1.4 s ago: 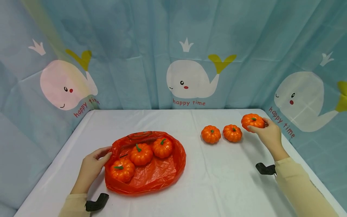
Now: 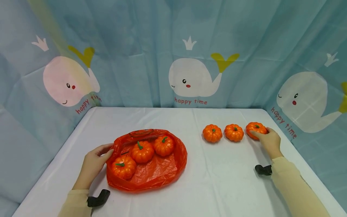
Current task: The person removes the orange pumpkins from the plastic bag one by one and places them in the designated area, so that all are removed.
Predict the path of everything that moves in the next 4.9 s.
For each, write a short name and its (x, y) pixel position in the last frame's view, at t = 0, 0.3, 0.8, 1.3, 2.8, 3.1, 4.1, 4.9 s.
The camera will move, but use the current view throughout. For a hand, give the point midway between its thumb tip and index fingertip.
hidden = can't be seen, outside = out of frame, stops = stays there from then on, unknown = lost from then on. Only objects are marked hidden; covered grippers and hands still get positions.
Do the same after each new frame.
right hand: (261, 130) (263, 122) (230, 122) (198, 133) (141, 149) (138, 149) (137, 152) (138, 149)

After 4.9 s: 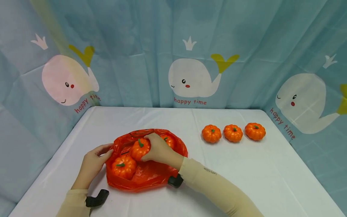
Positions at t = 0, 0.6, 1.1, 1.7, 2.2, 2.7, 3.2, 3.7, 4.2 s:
small orange pumpkin: (140, 149) (151, 147) (164, 150) (193, 145) (213, 149) (220, 156) stops
right hand: (138, 149) (147, 146) (160, 149) (191, 145) (211, 150) (218, 157) (218, 158) (218, 157) (212, 152)

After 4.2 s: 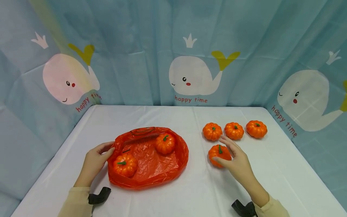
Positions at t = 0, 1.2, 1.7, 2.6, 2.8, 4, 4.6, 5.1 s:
small orange pumpkin: (125, 165) (125, 165) (125, 165) (125, 165) (125, 165) (133, 159) (160, 148) (180, 149)
right hand: (212, 150) (158, 149) (138, 156) (124, 164) (122, 164) (130, 158) (158, 149) (180, 149)

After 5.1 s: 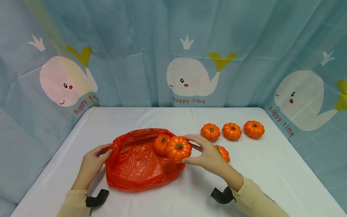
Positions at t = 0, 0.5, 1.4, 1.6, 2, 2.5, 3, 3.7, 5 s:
small orange pumpkin: (178, 149) (197, 148) (229, 146) (233, 146) (241, 146) (245, 147) (244, 150) stops
right hand: (178, 150) (199, 149) (231, 147) (236, 147) (243, 147) (247, 149) (247, 152) (247, 153) (228, 145)

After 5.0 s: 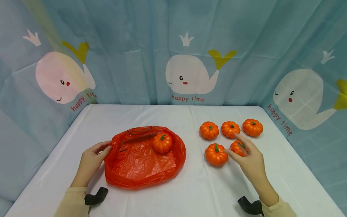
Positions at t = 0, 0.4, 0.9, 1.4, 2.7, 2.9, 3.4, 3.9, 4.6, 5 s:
small orange pumpkin: (163, 143) (163, 143) (163, 143) (162, 143) (155, 144) (155, 145) (155, 145) (157, 144) (166, 144) (174, 143)
right hand: (227, 143) (189, 146) (164, 149) (160, 146) (152, 145) (152, 144) (152, 144) (154, 143) (164, 144) (172, 143)

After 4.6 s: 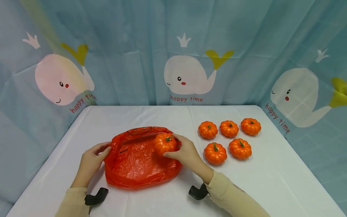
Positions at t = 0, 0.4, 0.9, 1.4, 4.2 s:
small orange pumpkin: (165, 144) (174, 143) (182, 139) (203, 132) (268, 145)
right hand: (164, 144) (172, 143) (182, 139) (205, 134) (273, 146)

